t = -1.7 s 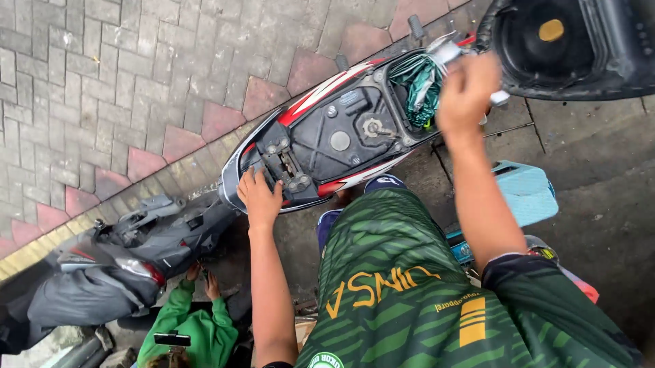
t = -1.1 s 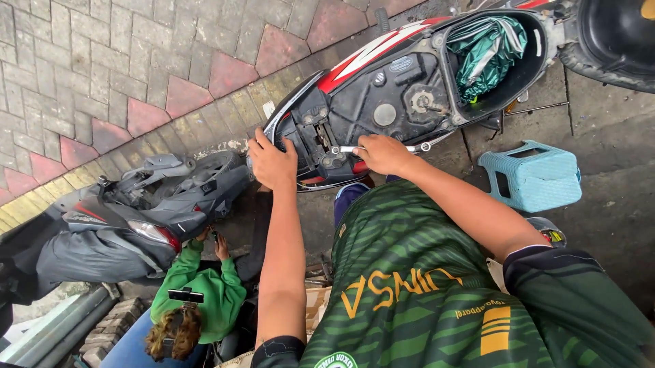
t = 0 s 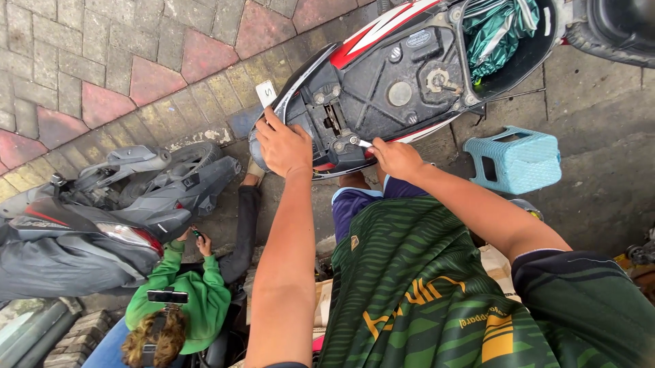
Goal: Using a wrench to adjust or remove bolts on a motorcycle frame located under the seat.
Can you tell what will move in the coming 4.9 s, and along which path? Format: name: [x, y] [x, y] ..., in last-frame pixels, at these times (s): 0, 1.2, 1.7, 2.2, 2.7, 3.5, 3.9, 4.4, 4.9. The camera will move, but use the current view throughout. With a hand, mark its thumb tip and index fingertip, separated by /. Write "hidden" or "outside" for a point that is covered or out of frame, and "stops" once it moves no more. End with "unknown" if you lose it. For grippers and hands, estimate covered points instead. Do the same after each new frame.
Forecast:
silver ring wrench: [393, 152] [397, 116] [401, 116] [398, 118] [397, 115] [344, 91] [377, 87] [404, 129] [397, 118]
right hand: [371, 153]/[380, 154] [371, 140]/[377, 128] [371, 139]/[362, 130] [360, 145]/[353, 137] [359, 143]/[361, 138] [357, 140]/[352, 134] [354, 124]/[358, 118] [362, 143]/[360, 134] [358, 139]/[353, 130]

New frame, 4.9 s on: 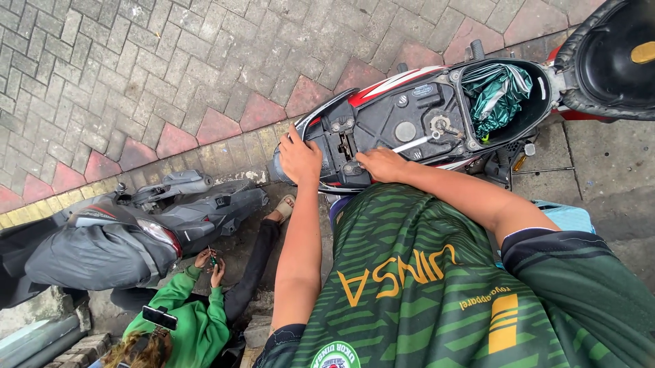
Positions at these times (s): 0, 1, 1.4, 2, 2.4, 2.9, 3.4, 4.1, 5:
silver ring wrench: [396, 150] [400, 162] [392, 141] [378, 129] [404, 164] [395, 166] [378, 132] [407, 149] [397, 165]
left hand: [306, 144]/[291, 127] [307, 144]/[290, 126] [307, 144]/[291, 126] [307, 143]/[291, 124] [307, 143]/[290, 125] [307, 143]/[290, 124] [306, 144]/[290, 125] [359, 168]/[359, 159] [350, 167]/[351, 163]
right hand: [361, 165]/[358, 158] [361, 165]/[361, 159] [362, 165]/[358, 160] [362, 162]/[356, 159] [364, 162]/[367, 156] [358, 164]/[361, 157] [359, 164]/[356, 161] [370, 160]/[370, 151] [363, 165]/[362, 157]

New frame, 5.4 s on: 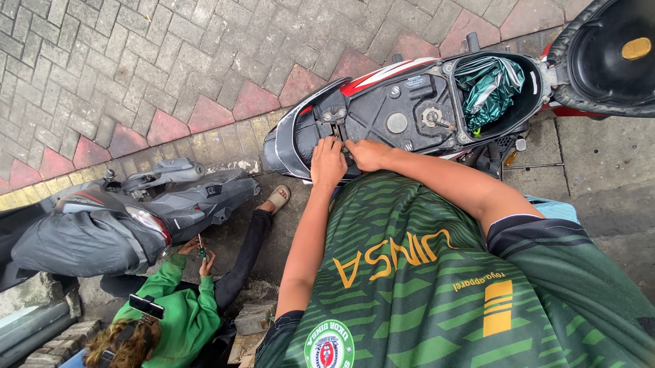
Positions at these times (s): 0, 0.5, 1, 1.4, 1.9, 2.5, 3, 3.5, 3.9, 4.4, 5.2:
silver ring wrench: [387, 154] [369, 122] [397, 145] [398, 141] [396, 139] [397, 139] [399, 139] [398, 138] [399, 138] [387, 155] [370, 121]
left hand: [340, 154]/[341, 149] [339, 154]/[340, 147] [347, 159]/[350, 155] [346, 160]/[351, 156] [353, 160]/[348, 155] [353, 158]/[348, 156] [354, 156]/[348, 155] [352, 155]/[346, 155] [353, 154]/[347, 156] [328, 147]/[332, 141] [303, 145]/[307, 136]
right hand: [352, 157]/[352, 150] [348, 156]/[349, 153] [360, 148]/[361, 139] [359, 150]/[360, 142] [359, 149]/[359, 139] [360, 149]/[361, 139] [361, 149]/[360, 139] [362, 149]/[361, 140] [361, 149]/[362, 141] [351, 156]/[355, 150] [351, 159]/[351, 155]

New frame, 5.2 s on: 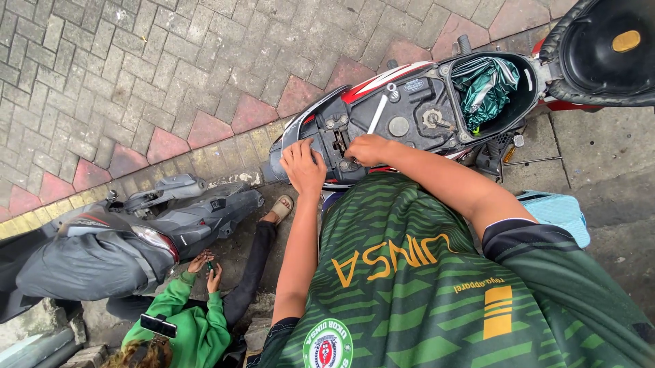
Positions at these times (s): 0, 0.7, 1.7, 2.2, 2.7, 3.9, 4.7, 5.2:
silver ring wrench: [372, 124] [388, 148] [366, 121] [388, 146] [385, 158] stops
right hand: [356, 162]/[356, 159] [356, 150]/[359, 146] [354, 161]/[354, 159] [359, 147]/[361, 143] [354, 159]/[356, 155] [357, 161]/[360, 156] [360, 162]/[356, 155] [360, 161]/[354, 157]

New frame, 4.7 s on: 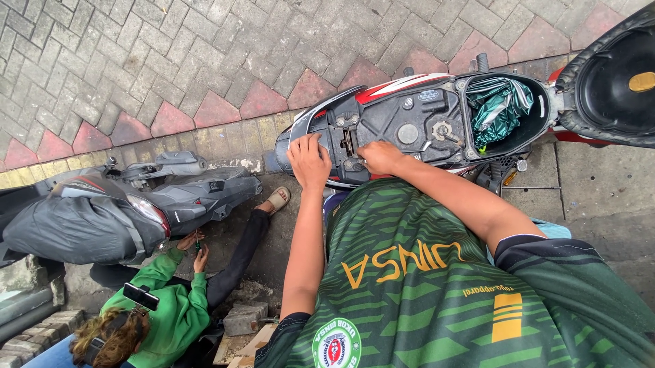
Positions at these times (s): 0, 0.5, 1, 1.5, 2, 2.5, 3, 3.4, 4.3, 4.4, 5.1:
silver ring wrench: [391, 163] [390, 162] [390, 162] [390, 162] [388, 155] [399, 125] [399, 139] [405, 160] [403, 162] [402, 154] [391, 153]
right hand: [366, 164]/[362, 157] [366, 163]/[361, 158] [367, 164]/[360, 157] [366, 165]/[360, 156] [358, 157]/[361, 142] [387, 104]/[387, 109] [396, 126]/[388, 134] [369, 154]/[367, 151] [366, 164]/[368, 160] [367, 163]/[366, 159] [354, 155]/[354, 151]

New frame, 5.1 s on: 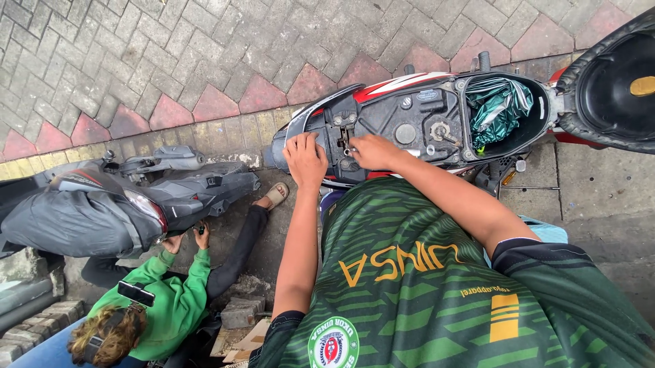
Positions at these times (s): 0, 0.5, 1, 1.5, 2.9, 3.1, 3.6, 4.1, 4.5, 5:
silver ring wrench: [389, 152] [382, 170] [382, 172] [386, 158] [375, 162] [374, 162] [383, 160] [416, 167] [396, 161] [376, 165]
left hand: [313, 143]/[317, 137] [314, 143]/[317, 135] [313, 142]/[317, 135] [313, 142]/[316, 134] [311, 138]/[314, 132] [312, 139]/[314, 133] [312, 141]/[315, 134] [315, 144]/[318, 138] [368, 152]/[369, 146] [340, 159]/[343, 154]
right hand: [352, 154]/[352, 150] [348, 167]/[353, 161] [348, 171]/[352, 162] [349, 166]/[349, 160] [348, 167]/[345, 161] [349, 167]/[345, 161] [351, 169]/[350, 158] [393, 160]/[391, 153] [370, 161]/[372, 155] [383, 167]/[392, 171]

